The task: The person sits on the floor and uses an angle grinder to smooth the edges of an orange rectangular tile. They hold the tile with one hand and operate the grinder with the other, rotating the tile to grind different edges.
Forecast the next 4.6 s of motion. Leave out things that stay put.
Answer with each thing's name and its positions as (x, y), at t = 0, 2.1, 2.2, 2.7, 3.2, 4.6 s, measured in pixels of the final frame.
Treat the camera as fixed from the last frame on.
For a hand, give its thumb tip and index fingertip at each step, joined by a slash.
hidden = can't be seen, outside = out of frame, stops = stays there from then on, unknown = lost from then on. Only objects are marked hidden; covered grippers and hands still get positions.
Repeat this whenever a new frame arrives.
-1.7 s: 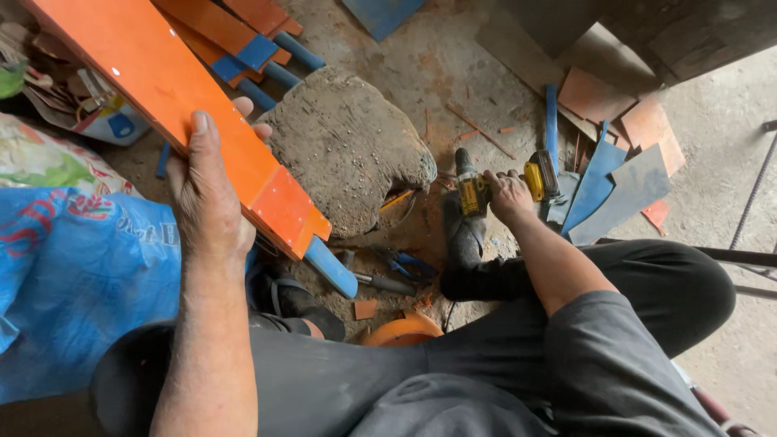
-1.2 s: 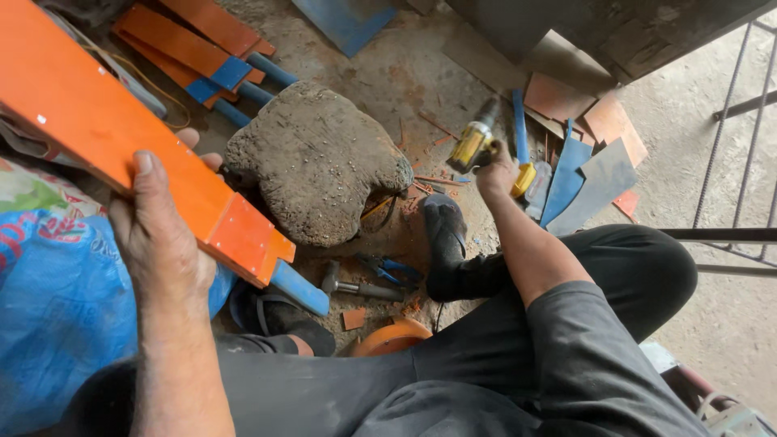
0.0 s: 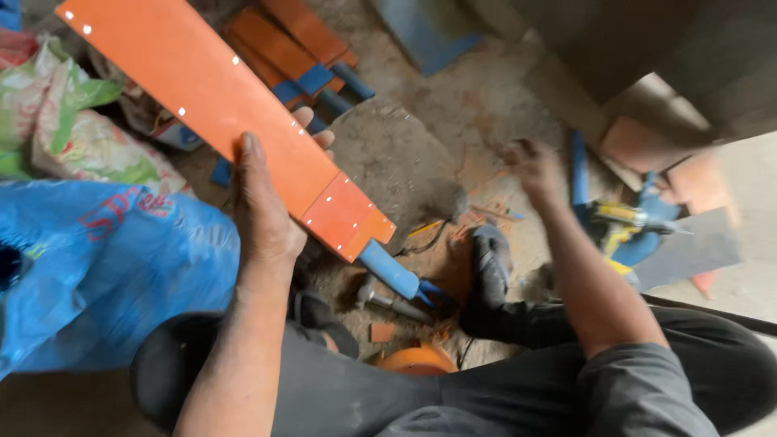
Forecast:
orange plastic knife sheath (flat tile-like piece): (218, 109) (265, 139) (257, 127) (249, 122) (187, 85) (297, 73)
machete with blue handle: (387, 268) (406, 263) (413, 257) (461, 280) (498, 266) (498, 159)
left hand: (243, 146)/(277, 118) (181, 68)/(197, 68) (148, 62)/(166, 55) (152, 62)/(185, 45) (119, 58)/(148, 36) (282, 63)/(284, 56)
right hand: (519, 149)/(520, 147) (480, 337)/(477, 304) (514, 362)/(504, 317) (548, 369)/(552, 336) (577, 370)/(586, 330) (468, 218)/(490, 208)

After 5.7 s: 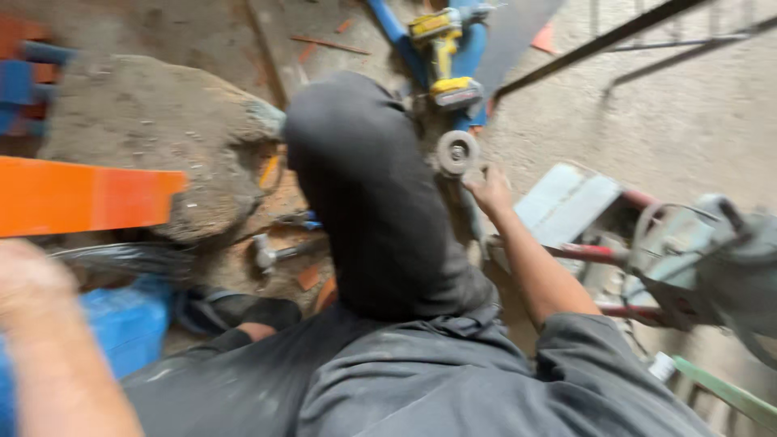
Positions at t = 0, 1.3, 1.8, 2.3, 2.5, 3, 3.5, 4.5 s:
orange plastic knife sheath (flat tile-like piece): (67, 197) outside outside outside outside outside outside outside
angle grinder with yellow disc: (461, 182) outside (86, 77) (87, 114) (77, 125) (62, 132) (105, 136) (157, 152)
left hand: (20, 188)/outside outside outside outside outside outside outside outside
right hand: (464, 178)/(485, 164) outside (65, 74)/(67, 59) (38, 146)/(52, 75) (30, 167)/(51, 95) (30, 183)/(43, 101) (48, 169)/(73, 99) (98, 169)/(115, 129)

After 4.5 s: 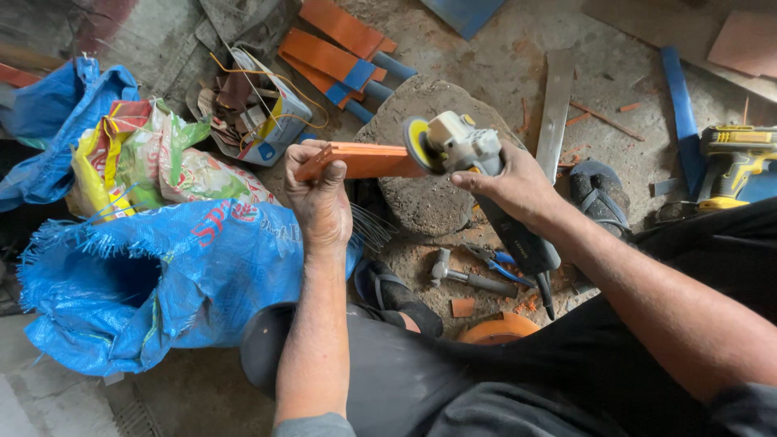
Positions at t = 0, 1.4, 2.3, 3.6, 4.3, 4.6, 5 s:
orange plastic knife sheath (flat tile-like piece): (364, 160) (329, 162) (353, 160) (365, 163) (356, 162) (344, 160) (337, 158)
angle grinder with yellow disc: (483, 180) (459, 184) (475, 178) (484, 180) (474, 190) (463, 183) (465, 187)
right hand: (449, 178)/(464, 149) (429, 211)/(445, 149) (438, 191)/(457, 152) (448, 179)/(463, 155) (440, 187)/(458, 156) (441, 198)/(457, 157) (438, 204)/(455, 161)

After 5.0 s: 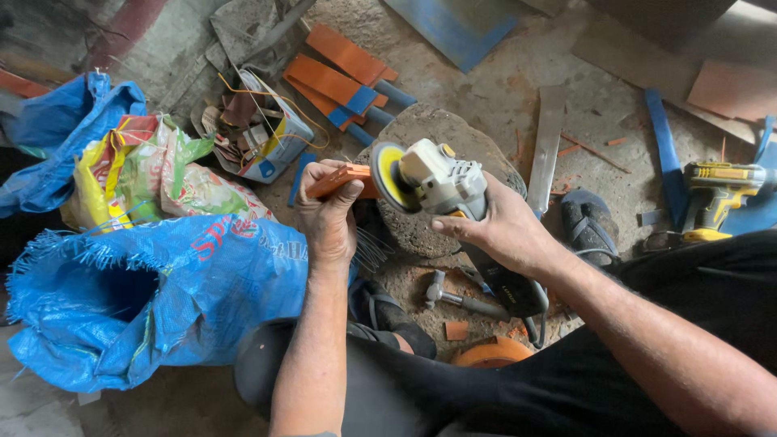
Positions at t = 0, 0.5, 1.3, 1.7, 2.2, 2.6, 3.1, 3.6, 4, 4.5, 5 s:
orange plastic knife sheath (flat tile-like piece): (347, 178) (342, 178) (348, 182) (358, 178) (373, 179) (373, 172) (374, 180) (363, 194) (375, 185) (381, 205) (389, 209)
angle grinder with yellow disc: (467, 212) (462, 208) (468, 201) (473, 210) (486, 212) (505, 207) (509, 204) (524, 197) stops
left hand: (357, 185)/(338, 183) (359, 185)/(343, 180) (374, 187)/(355, 181) (363, 182)/(345, 180) (354, 179)/(333, 176) (329, 160)/(314, 148) (340, 159)/(296, 145) (354, 185)/(342, 118) (397, 185)/(352, 136) (393, 169)/(382, 164) (399, 208)/(405, 168)
right hand: (443, 227)/(458, 187) (437, 227)/(454, 179) (442, 225)/(463, 170) (445, 224)/(464, 180) (459, 212)/(467, 192) (476, 198)/(484, 181) (485, 200)/(489, 179) (502, 207)/(507, 173) (505, 208)/(508, 173) (507, 203)/(512, 170) (497, 208)/(509, 172)

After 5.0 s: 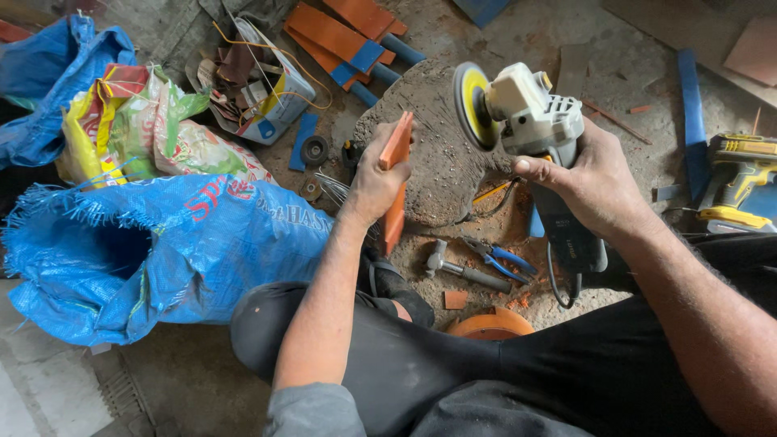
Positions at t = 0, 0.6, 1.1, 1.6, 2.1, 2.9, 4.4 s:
orange plastic knife sheath (flat tile-like piece): (396, 170) (361, 144) (396, 129) (412, 131) (350, 147) (352, 153) (398, 149)
angle grinder with yellow disc: (549, 158) (550, 152) (555, 150) (549, 158) (515, 164) (517, 165) (532, 153)
left hand: (406, 168)/(414, 125) (412, 139)/(341, 107) (432, 160)/(379, 87) (409, 138)/(403, 122) (404, 144)/(410, 124) (408, 143)/(413, 125) (398, 153)/(411, 131)
right hand: (513, 169)/(529, 130) (528, 168)/(530, 128) (545, 156)/(541, 124) (521, 188)/(544, 134) (490, 205)/(529, 138) (491, 200)/(532, 131) (495, 188)/(542, 133)

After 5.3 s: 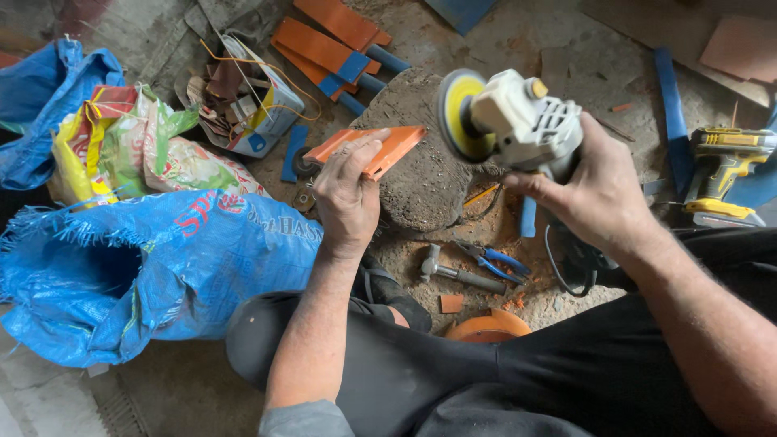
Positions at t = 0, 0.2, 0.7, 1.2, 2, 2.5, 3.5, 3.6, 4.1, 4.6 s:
orange plastic knife sheath (flat tile-like piece): (376, 146) (370, 150) (377, 159) (379, 174) (350, 145) (333, 159) (368, 151) (367, 152) (372, 155) (377, 159)
angle grinder with yellow disc: (540, 146) (504, 167) (527, 148) (540, 154) (553, 163) (556, 170) (538, 173) (535, 173) (523, 175) (521, 169)
left hand: (370, 163)/(376, 144) (363, 164)/(377, 143) (375, 160)/(369, 149) (337, 141)/(314, 118) (350, 121)/(337, 127) (302, 131)/(298, 118) (385, 159)/(357, 133) (386, 161)/(358, 139) (390, 168)/(361, 150) (393, 173)/(366, 157)
right hand: (504, 184)/(537, 128) (487, 208)/(523, 151) (491, 184)/(533, 132) (504, 173)/(527, 132) (529, 161)/(535, 135) (532, 167)/(535, 141) (508, 178)/(520, 149) (502, 182)/(517, 154) (491, 195)/(509, 150) (487, 189)/(508, 148)

